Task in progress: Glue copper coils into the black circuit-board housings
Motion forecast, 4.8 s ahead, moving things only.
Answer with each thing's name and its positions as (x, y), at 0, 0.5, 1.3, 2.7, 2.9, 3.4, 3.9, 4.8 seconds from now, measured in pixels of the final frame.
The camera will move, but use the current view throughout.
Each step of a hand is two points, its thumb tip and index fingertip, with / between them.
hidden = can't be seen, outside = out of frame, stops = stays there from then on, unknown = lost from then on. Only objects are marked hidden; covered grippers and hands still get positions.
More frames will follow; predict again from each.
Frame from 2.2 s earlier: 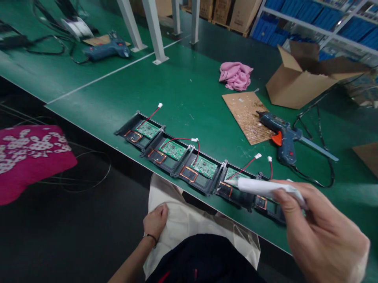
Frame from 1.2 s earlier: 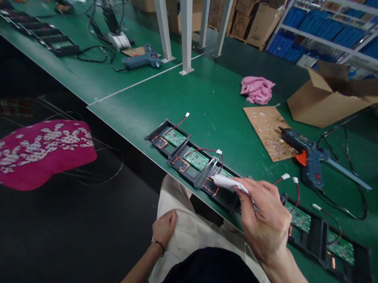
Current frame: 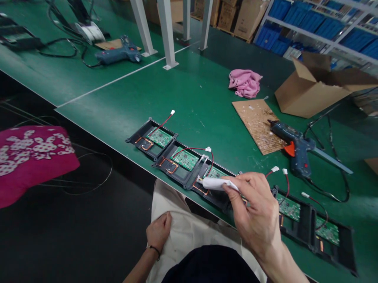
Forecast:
white glue tube: (217, 184) (219, 185) (211, 188) (170, 158) (170, 157) (168, 160) (170, 161) (173, 160)
right hand: (229, 185)/(223, 181) (232, 184)/(224, 182) (224, 187)/(215, 185) (178, 159)/(172, 155) (177, 158)/(172, 155) (177, 160)/(170, 156) (178, 159)/(171, 156) (180, 157)/(174, 156)

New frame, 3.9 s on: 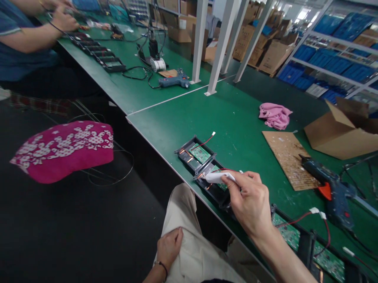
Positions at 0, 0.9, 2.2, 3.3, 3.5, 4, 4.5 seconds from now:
white glue tube: (217, 178) (219, 177) (201, 148) (190, 147) stops
right hand: (225, 177)/(219, 173) (226, 176)/(220, 174) (209, 145)/(204, 145) (196, 142)/(193, 147) (196, 143)/(194, 147) stops

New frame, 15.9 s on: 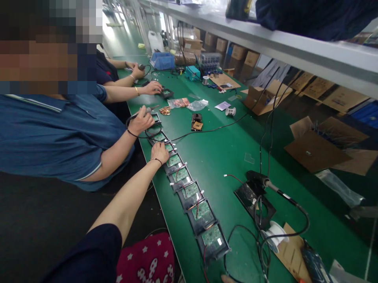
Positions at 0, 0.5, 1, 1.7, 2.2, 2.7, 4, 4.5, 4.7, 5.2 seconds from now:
black circuit-board housing: (213, 241) (213, 243) (203, 259) outside outside hidden hidden hidden hidden hidden
black circuit-board housing: (201, 215) (201, 215) (195, 225) outside outside outside hidden hidden hidden hidden
black circuit-board housing: (190, 194) (190, 194) (186, 201) (207, 264) outside outside hidden hidden hidden hidden
black circuit-board housing: (180, 177) (180, 177) (178, 181) (192, 234) outside outside hidden hidden hidden hidden
black circuit-board housing: (173, 162) (175, 161) (172, 165) (186, 212) outside outside hidden hidden hidden hidden
black circuit-board housing: (168, 148) (168, 148) (167, 155) (183, 200) outside outside hidden hidden hidden hidden
left hand: (168, 149)/(165, 144) (174, 155)/(173, 157) (173, 162)/(173, 162) (185, 206)/(184, 201) (209, 277)/(204, 262) outside unknown

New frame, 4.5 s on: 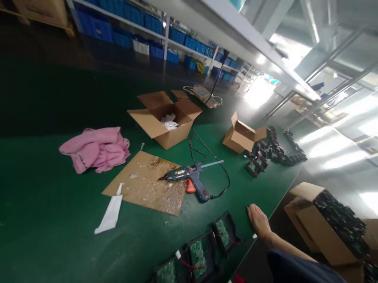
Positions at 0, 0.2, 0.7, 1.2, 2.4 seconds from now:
black circuit-board housing: (225, 233) (225, 233) (225, 233) (226, 231) (239, 218)
black circuit-board housing: (200, 255) (200, 255) (200, 255) (204, 255) (232, 249)
right hand: (245, 210)/(248, 213) (248, 209)/(251, 214) (249, 208)/(250, 213) (229, 208)/(228, 201) (251, 219)/(247, 212)

